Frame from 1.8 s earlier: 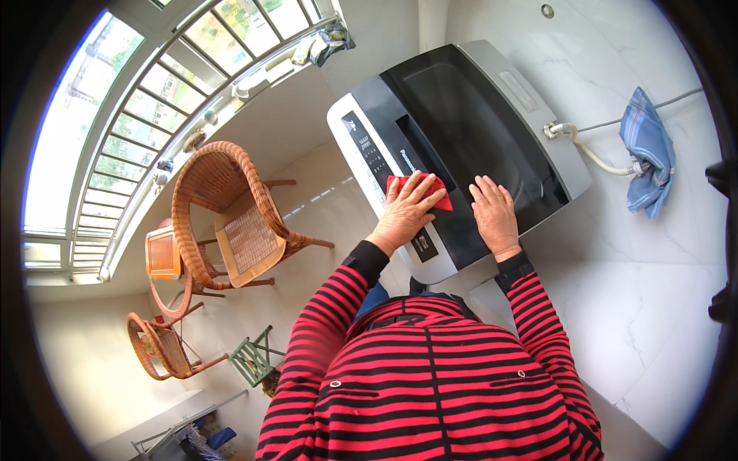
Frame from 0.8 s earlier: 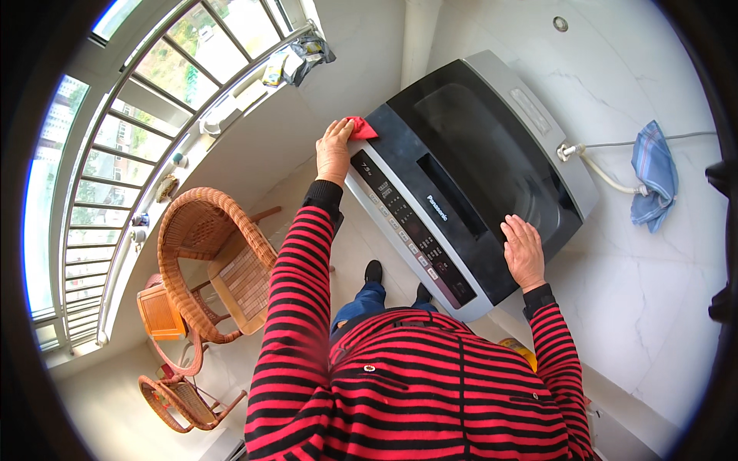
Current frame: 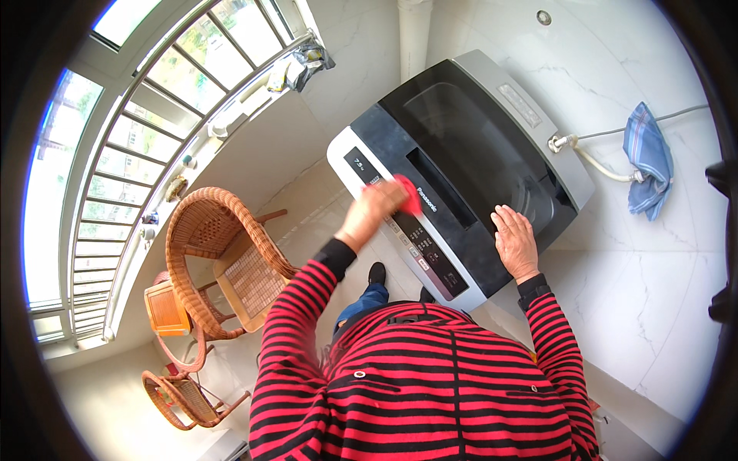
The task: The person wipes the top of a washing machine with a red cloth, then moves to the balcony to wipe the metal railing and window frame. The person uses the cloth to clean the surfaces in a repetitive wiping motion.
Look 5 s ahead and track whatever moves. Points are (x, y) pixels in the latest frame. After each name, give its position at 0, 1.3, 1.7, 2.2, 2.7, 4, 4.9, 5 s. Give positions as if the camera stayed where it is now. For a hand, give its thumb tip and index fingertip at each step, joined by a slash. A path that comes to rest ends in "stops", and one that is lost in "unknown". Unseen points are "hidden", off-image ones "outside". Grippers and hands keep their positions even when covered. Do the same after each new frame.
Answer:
red cloth: (400, 196) (447, 200) (480, 244) (484, 260) (437, 160) (501, 196) (498, 255) (500, 262)
left hand: (388, 204)/(402, 193) (442, 222)/(462, 205) (471, 272)/(493, 257) (473, 277)/(493, 269) (420, 166)/(425, 153) (498, 212)/(512, 195) (500, 240)/(500, 243) (491, 238)/(499, 245)
right hand: (497, 234)/(494, 213) (502, 226)/(505, 204) (506, 225)/(508, 203) (508, 226)/(508, 205) (507, 230)/(507, 207) (520, 224)/(530, 202) (516, 256)/(518, 233) (513, 250)/(514, 234)

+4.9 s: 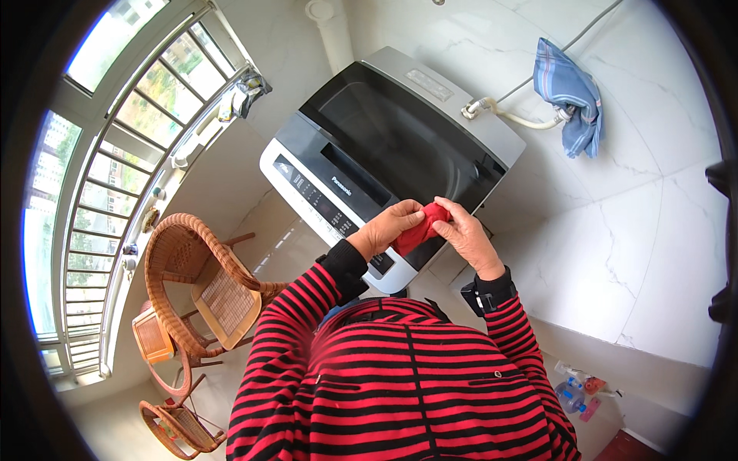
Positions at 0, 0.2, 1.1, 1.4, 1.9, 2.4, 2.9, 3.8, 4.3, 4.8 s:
red cloth: (422, 227) (423, 233) (393, 229) (408, 226) (447, 195) (463, 181) (422, 230) (298, 192) (388, 282) (357, 244)
left hand: (422, 212)/(427, 216) (406, 209)/(420, 216) (359, 211)/(364, 209) (410, 250)/(414, 240) (395, 262)/(409, 253) (284, 244)/(289, 239) (286, 235)/(292, 234) (280, 267)/(284, 259) (307, 271)/(313, 269) (301, 275)/(307, 272)
right hand: (437, 222)/(437, 201) (434, 217)/(434, 202) (428, 226)/(431, 213) (433, 223)/(422, 214) (448, 191)/(452, 171) (452, 203)/(456, 177) (408, 254)/(414, 226) (297, 217)/(291, 199) (387, 309)/(378, 288) (361, 271)/(349, 252)

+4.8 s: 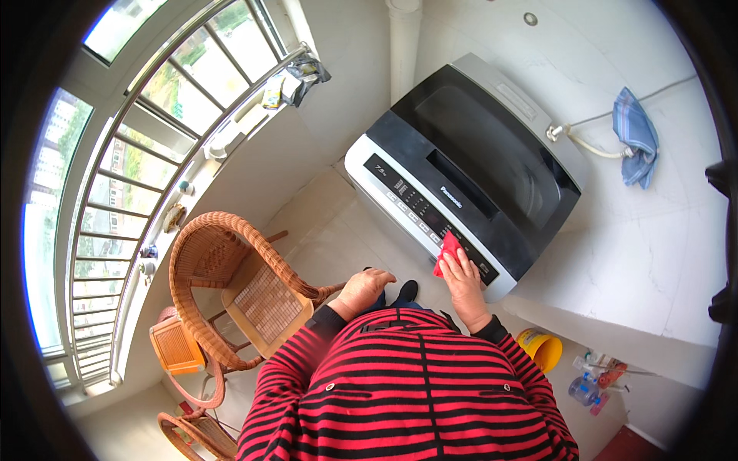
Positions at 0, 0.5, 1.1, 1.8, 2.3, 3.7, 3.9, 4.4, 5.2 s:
red cloth: (449, 254) (378, 192) (412, 106) (447, 82) (491, 108) (543, 150) (489, 98) (458, 71) (526, 110)
left hand: (384, 285)/(392, 281) (367, 247)/(374, 243) (351, 220)/(359, 212) (390, 198)/(388, 150) (381, 196)/(381, 148) unknown
right hand: (451, 281)/(441, 262) (387, 217)/(372, 201) (418, 120)/(407, 103) (452, 96)/(445, 80) (488, 124)/(492, 107) (529, 155)/(534, 144) (483, 108)/(483, 95) (459, 80)/(453, 75) (520, 112)/(525, 111)

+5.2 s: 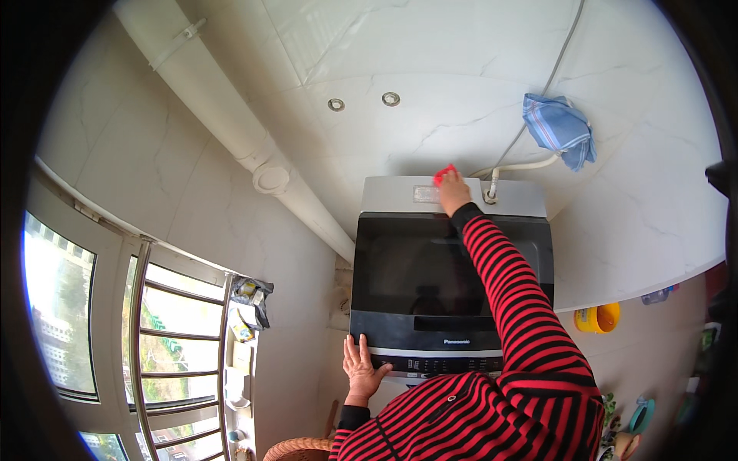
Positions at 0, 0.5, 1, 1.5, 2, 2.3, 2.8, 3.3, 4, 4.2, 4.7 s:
red cloth: (445, 176) (465, 192) (505, 198) (510, 189) (535, 202) (545, 219) (548, 264) (511, 211) (377, 207) (333, 253) (394, 251)
right hand: (443, 185)/(445, 177) (464, 202)/(463, 200) (507, 205)/(505, 200) (511, 188)/(510, 181) (537, 209)/(533, 202) (548, 228)/(542, 215) (552, 275)/(544, 257) (506, 217)/(507, 215) (358, 227)/(355, 221) (335, 246)/(321, 236) (399, 246)/(391, 242)

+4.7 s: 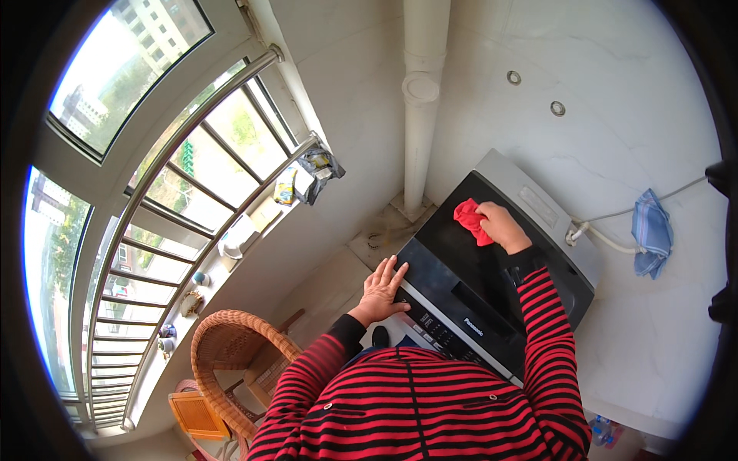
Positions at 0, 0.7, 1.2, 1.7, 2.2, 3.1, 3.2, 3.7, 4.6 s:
red cloth: (474, 220) (417, 258) (381, 298) (349, 293) (340, 301) (323, 266) (318, 263) (162, 178) (214, 106)
left hand: (406, 310)/(405, 265) (412, 308)/(403, 262) (331, 319)/(325, 301) (329, 334)/(324, 320) (342, 358)/(338, 345) (334, 292)/(324, 292) (325, 286)/(315, 287) (167, 246)/(158, 240) (121, 230)/(126, 230)
right hand: (481, 219)/(477, 211) (427, 270)/(416, 254) (395, 307)/(379, 295) (353, 286)/(344, 274) (345, 293)/(334, 283) (335, 255)/(324, 251) (326, 253)/(315, 250) (172, 183)/(157, 175) (229, 110)/(210, 102)

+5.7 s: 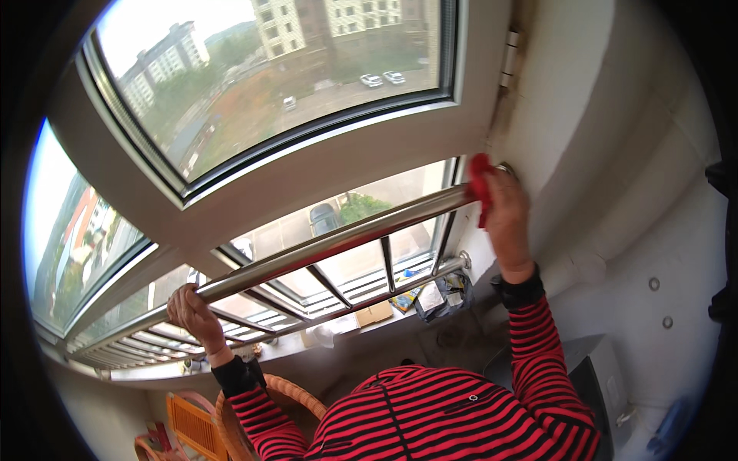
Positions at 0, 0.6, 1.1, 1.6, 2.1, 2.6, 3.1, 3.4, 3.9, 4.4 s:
red cloth: (481, 187) (318, 236) (240, 268) (246, 267) (265, 263) (249, 266) (218, 271) (174, 291) (137, 309) (122, 317)
left hand: (188, 291)/(197, 289) (193, 288)/(202, 285) (207, 294)/(199, 286) (241, 271)/(231, 257) (313, 276)/(284, 242) (270, 270)/(247, 246) (225, 286)/(215, 269) (175, 302)/(168, 288) (130, 314)/(128, 310) (115, 319)/(113, 318)
right hand: (483, 200)/(482, 174) (330, 247)/(317, 227) (242, 266)/(242, 255) (241, 253)/(249, 247) (293, 215)/(297, 214) (314, 219)/(322, 222) (317, 221)/(328, 225) (320, 221)/(329, 224) (324, 217)/(332, 222) (328, 218)/(333, 223)

